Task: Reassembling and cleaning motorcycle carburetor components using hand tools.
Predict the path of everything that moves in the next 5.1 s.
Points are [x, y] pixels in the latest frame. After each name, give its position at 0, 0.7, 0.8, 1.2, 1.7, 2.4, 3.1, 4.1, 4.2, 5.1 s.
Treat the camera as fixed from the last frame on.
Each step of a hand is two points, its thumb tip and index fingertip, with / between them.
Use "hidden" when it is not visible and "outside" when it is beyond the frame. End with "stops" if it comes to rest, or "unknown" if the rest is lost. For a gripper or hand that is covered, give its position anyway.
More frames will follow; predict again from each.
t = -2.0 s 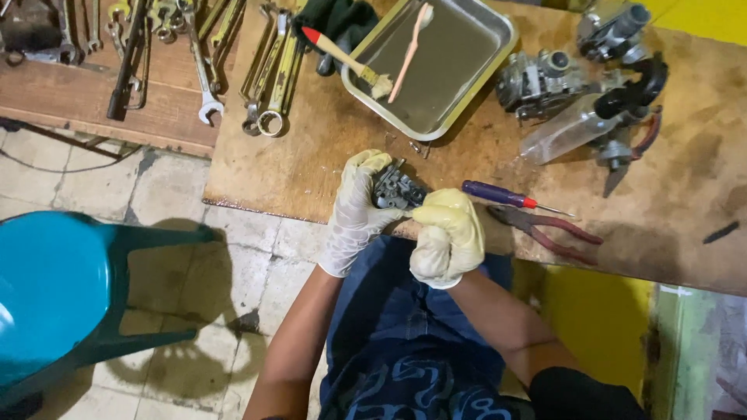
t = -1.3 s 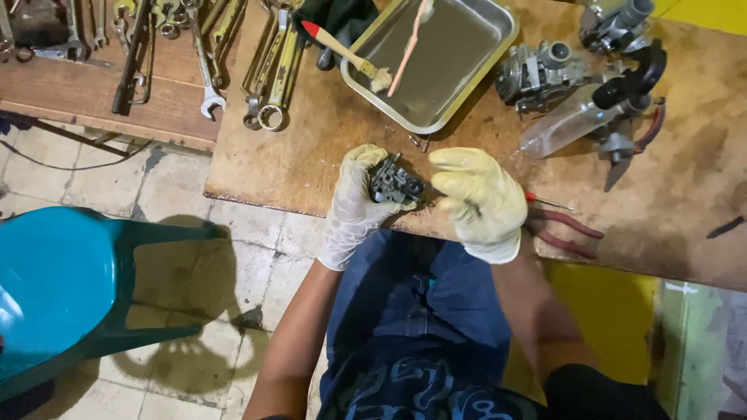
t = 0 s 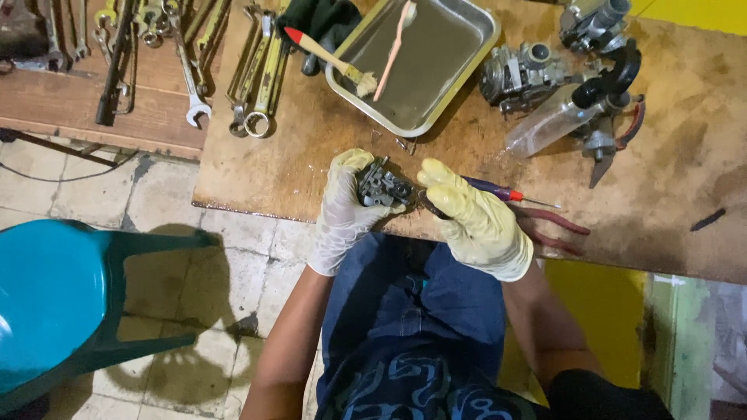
small brown-handled screwdriver: [434, 207] [432, 201] [438, 206] [454, 201] [433, 197] stops
right hand: [426, 221]/[425, 190] [432, 218]/[435, 197] [425, 220]/[427, 190] [477, 204]/[463, 187] [414, 188]/[420, 188] [410, 190]/[414, 186] stops

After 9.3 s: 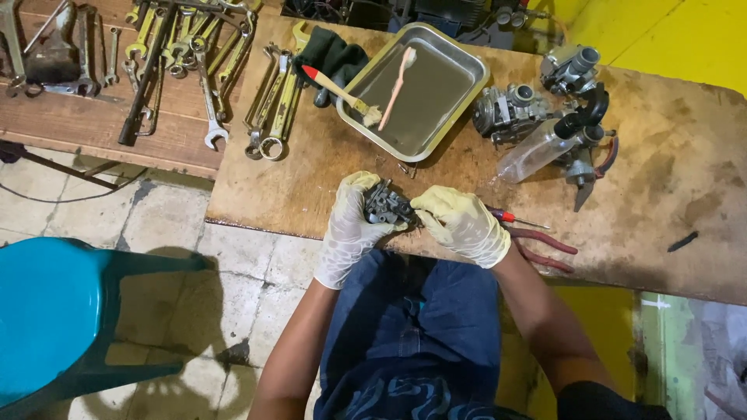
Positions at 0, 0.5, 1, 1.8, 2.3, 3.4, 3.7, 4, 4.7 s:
small brown-handled screwdriver: hidden [431, 213] [430, 210] [428, 211] [427, 212] [436, 151] [438, 159] [440, 168] [447, 192]
round black carburetor cap: [405, 210] [404, 209] [405, 208] [405, 209] [405, 208] [412, 145] [403, 143] stops
left hand: [405, 232]/[379, 178] [408, 233]/[377, 177] [408, 233]/[378, 176] [408, 232]/[378, 176] [406, 231]/[377, 177] [406, 233]/[377, 176] [406, 229]/[378, 175] [406, 231]/[378, 175] [404, 232]/[370, 164]
right hand: [414, 209]/[413, 207] [417, 208]/[414, 204] [416, 207]/[414, 202] [416, 208]/[414, 206] [411, 214]/[413, 201] [422, 150]/[417, 144] [410, 140]/[411, 137] [415, 136]/[411, 134] [418, 182]/[414, 182]

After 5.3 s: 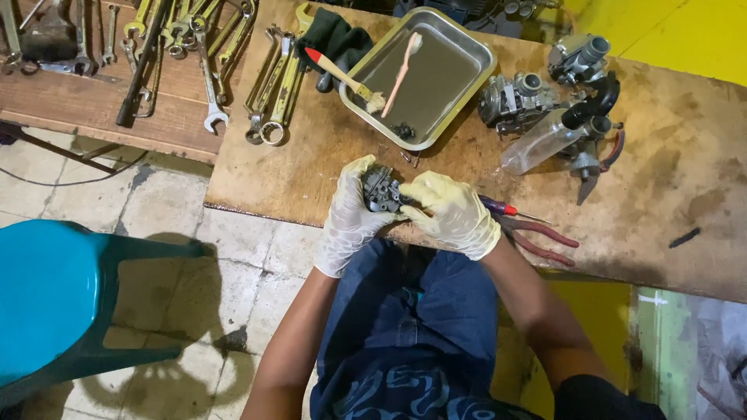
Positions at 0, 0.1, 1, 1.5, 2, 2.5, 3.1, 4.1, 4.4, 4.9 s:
small brown-handled screwdriver: [417, 207] [423, 204] [488, 183] [486, 175] [475, 160] [478, 156] [478, 169] stops
right hand: [402, 205]/[400, 188] [403, 204]/[399, 192] [500, 178]/[488, 179] [481, 189]/[472, 175] [471, 179]/[466, 163] [472, 176]/[470, 162] [445, 184]/[444, 168] [423, 179]/[422, 169] [421, 178]/[425, 169] [443, 175]/[444, 184]

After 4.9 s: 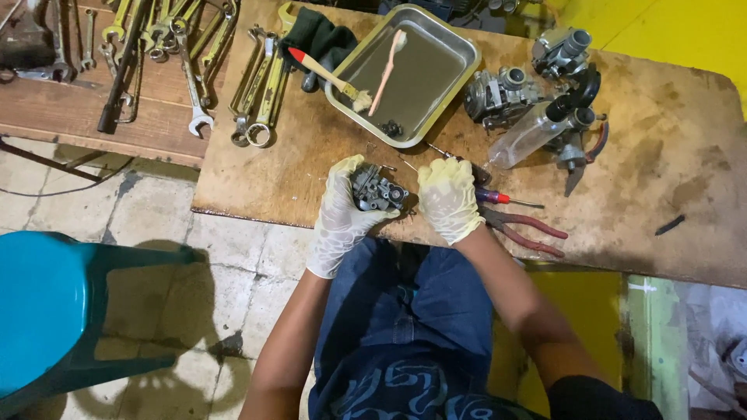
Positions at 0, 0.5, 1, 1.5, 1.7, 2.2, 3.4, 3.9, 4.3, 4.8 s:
thin metal rod: [410, 166] [414, 199] [407, 200] [409, 202] [407, 202] [403, 205] [415, 123] [424, 123] [422, 120] [418, 146]
right hand: [431, 173]/[432, 181] [430, 212]/[427, 214] [422, 207]/[423, 213] [423, 211]/[425, 220] [420, 211]/[425, 220] [410, 220]/[409, 210] [428, 133]/[429, 138] [429, 131]/[441, 136] [431, 128]/[442, 132] [431, 153]/[426, 149]

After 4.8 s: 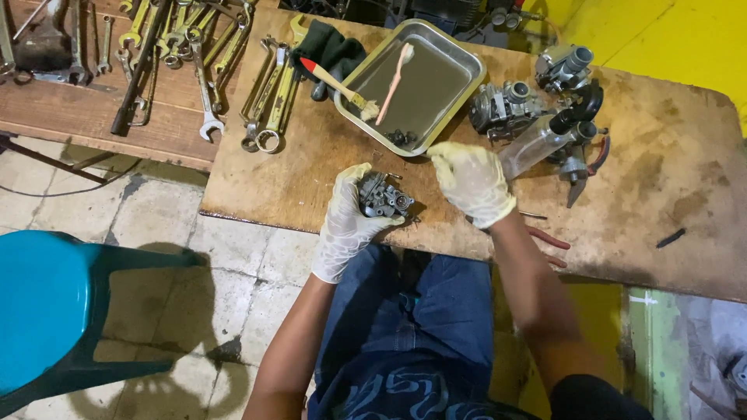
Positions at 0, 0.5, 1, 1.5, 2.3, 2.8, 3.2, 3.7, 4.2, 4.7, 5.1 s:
purple and red screwdriver: [486, 204] [486, 204] [486, 204] [486, 204] [472, 198] [496, 187] [433, 181] [412, 183] [414, 190] [424, 177] [420, 167]
thin metal rod: [425, 154] [415, 170] [419, 173] [419, 173] [419, 173] [419, 173] [419, 173] hidden hidden hidden hidden
right hand: [437, 162]/[431, 158] [428, 178]/[432, 183] [407, 186]/[409, 190] [380, 229]/[392, 183] [469, 202]/[467, 188] [479, 185]/[497, 171] [440, 170]/[476, 161] [410, 175]/[445, 170] [407, 186]/[440, 170] [435, 179]/[450, 149] [414, 166]/[418, 132]

